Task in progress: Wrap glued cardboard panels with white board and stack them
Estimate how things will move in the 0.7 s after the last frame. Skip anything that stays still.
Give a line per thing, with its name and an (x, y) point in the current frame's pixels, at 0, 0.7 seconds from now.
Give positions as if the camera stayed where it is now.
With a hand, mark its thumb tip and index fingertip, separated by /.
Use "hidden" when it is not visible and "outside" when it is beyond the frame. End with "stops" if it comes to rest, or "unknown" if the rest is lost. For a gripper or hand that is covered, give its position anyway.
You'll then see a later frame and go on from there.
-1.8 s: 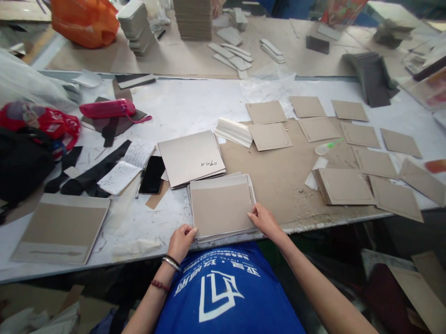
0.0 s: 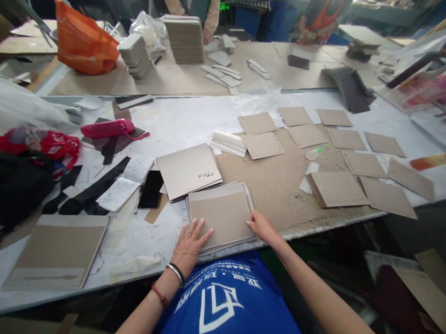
left hand: (191, 242)/(212, 231) (209, 246)/(212, 230)
right hand: (248, 222)/(250, 222) (229, 213)/(233, 200)

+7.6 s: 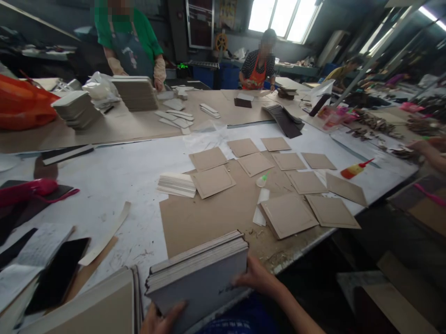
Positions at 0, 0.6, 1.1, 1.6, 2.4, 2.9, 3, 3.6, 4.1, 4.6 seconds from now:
stack of white boards with maroon backing: (200, 278) (197, 256) (198, 254) (207, 254) stops
brown cardboard panel: (213, 181) (213, 181) (213, 181) (213, 181) (215, 177) (223, 182) (221, 184) (204, 216) (199, 245) (194, 224)
left hand: (180, 298)/(173, 286) (182, 250)/(178, 254) unknown
right hand: (235, 285)/(232, 257) (226, 241)/(233, 244) (224, 204)/(227, 206) (232, 190)/(232, 193) (236, 183)/(235, 181) (227, 195)/(225, 198) (231, 192)/(229, 195) (228, 232)/(234, 235) (237, 247)/(241, 256) (232, 233)/(238, 244)

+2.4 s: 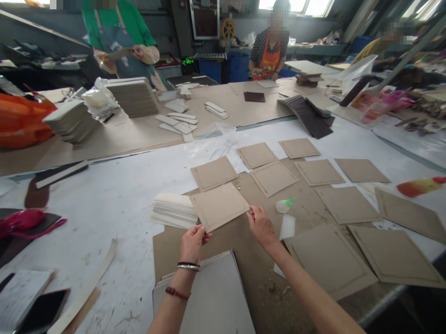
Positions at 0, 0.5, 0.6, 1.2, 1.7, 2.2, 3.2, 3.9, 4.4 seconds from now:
brown cardboard panel: (220, 206) (229, 235) (224, 247) (194, 319) outside (181, 318) outside outside outside
left hand: (205, 226)/(205, 227) (209, 259)/(207, 261) (195, 274)/(200, 274) outside outside outside outside outside outside
right hand: (248, 214)/(247, 209) (235, 260)/(232, 260) (241, 265)/(238, 265) outside outside outside outside outside outside

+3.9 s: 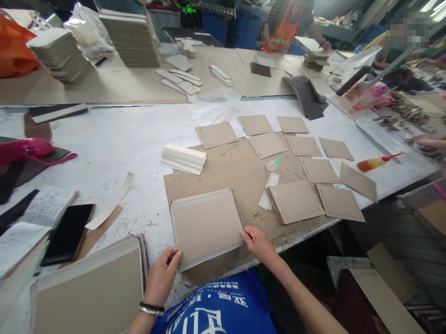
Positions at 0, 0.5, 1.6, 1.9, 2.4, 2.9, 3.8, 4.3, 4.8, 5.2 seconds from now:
left hand: (183, 251)/(181, 256) (181, 251)/(180, 257) (177, 250)/(178, 258) (176, 253)/(177, 260) (177, 254)/(176, 263) stops

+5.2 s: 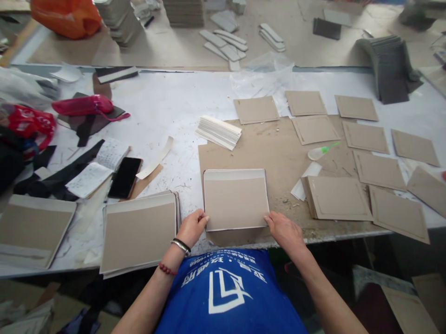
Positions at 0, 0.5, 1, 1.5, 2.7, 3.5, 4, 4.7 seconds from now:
stack of white boards with maroon backing: (236, 201) (236, 201) (236, 201) (236, 201) (236, 203) (237, 239) stops
left hand: (207, 218)/(205, 224) (207, 218)/(204, 224) (207, 218)/(206, 215) (207, 218)/(206, 211) (219, 211)/(219, 202) (212, 215)/(213, 203) (209, 217)/(211, 205) (210, 207)/(213, 200)
right hand: (267, 217)/(269, 222) (267, 218)/(269, 222) (266, 218)/(269, 222) (267, 216)/(270, 209) (268, 217)/(268, 206) (268, 209)/(265, 202) (265, 214)/(264, 206) (257, 201)/(256, 197)

